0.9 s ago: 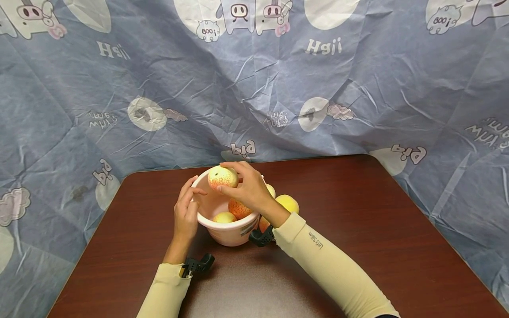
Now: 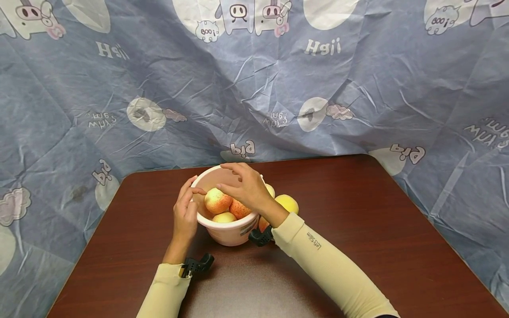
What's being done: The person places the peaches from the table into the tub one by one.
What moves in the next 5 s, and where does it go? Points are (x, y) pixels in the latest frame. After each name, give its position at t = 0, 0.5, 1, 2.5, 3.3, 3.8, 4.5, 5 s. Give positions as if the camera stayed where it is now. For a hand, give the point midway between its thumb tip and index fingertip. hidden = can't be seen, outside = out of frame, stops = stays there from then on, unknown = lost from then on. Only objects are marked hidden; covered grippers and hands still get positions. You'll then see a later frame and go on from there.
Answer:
right hand: (225, 176) (225, 175) (235, 176) (274, 183) (286, 189) (291, 194) (291, 201) (290, 203)

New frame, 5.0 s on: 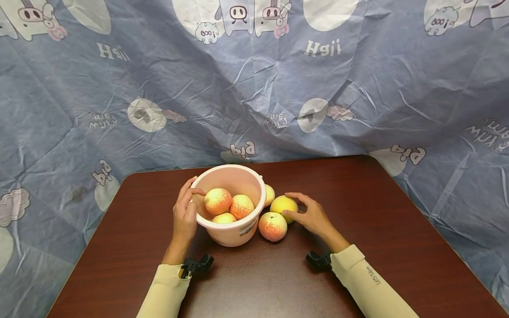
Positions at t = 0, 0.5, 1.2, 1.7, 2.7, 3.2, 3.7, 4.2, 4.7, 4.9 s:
yellow peach: (284, 209) (284, 210) (285, 209) (289, 207) (293, 203) (293, 199) (291, 196) (289, 192) (288, 189) (288, 187)
right hand: (290, 204) (290, 205) (292, 205) (295, 203) (299, 199) (300, 196) (299, 192) (297, 187) (297, 184) (297, 183)

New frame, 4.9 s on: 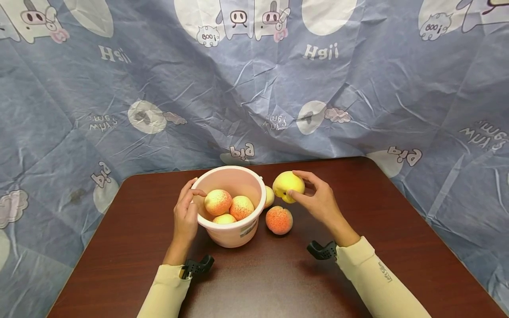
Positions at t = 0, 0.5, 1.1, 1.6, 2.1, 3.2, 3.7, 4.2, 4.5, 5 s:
yellow peach: (289, 186) (287, 183) (280, 179) (271, 176) (259, 175) (235, 186) (234, 190) (232, 195) (232, 196) (240, 210)
right hand: (297, 183) (297, 180) (290, 176) (281, 172) (269, 170) (244, 184) (240, 189) (236, 195) stops

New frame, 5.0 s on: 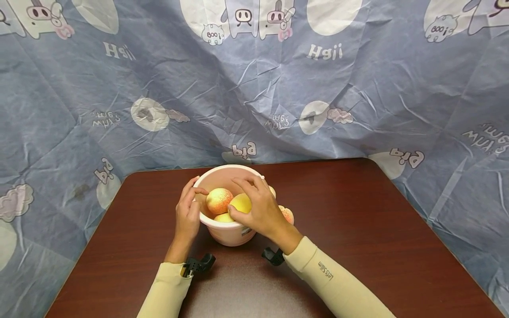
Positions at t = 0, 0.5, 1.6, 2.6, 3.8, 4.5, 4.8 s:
right hand: (236, 194) (238, 194) (255, 182) (275, 184) (282, 198) (283, 207) (282, 210)

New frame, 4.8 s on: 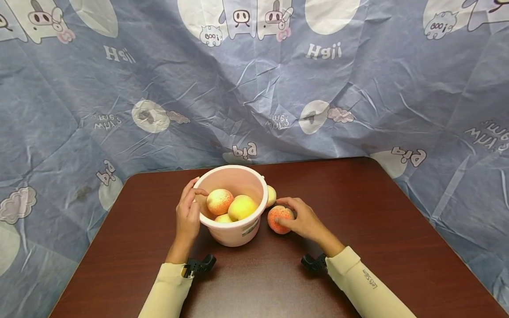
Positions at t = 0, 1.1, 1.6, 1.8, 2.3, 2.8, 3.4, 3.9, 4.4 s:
red-orange peach: (280, 220) (280, 220) (281, 220) (281, 219) (282, 217) (283, 213) (285, 204) (286, 198) (288, 192)
right hand: (282, 211) (283, 216) (283, 216) (283, 215) (284, 213) (286, 209) (288, 202) (290, 196) (292, 190)

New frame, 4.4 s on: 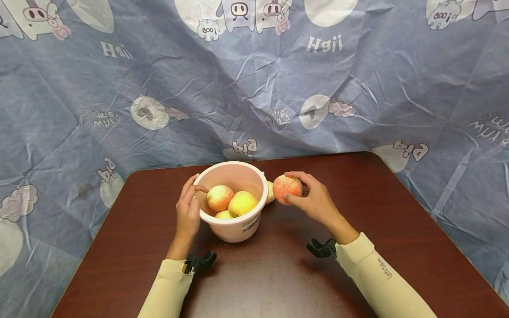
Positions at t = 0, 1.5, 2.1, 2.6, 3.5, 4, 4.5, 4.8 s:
red-orange peach: (287, 189) (275, 170) (265, 168) (253, 171) (234, 178) (224, 185) stops
right hand: (291, 187) (278, 166) (267, 165) (255, 168) (236, 176) (226, 182) stops

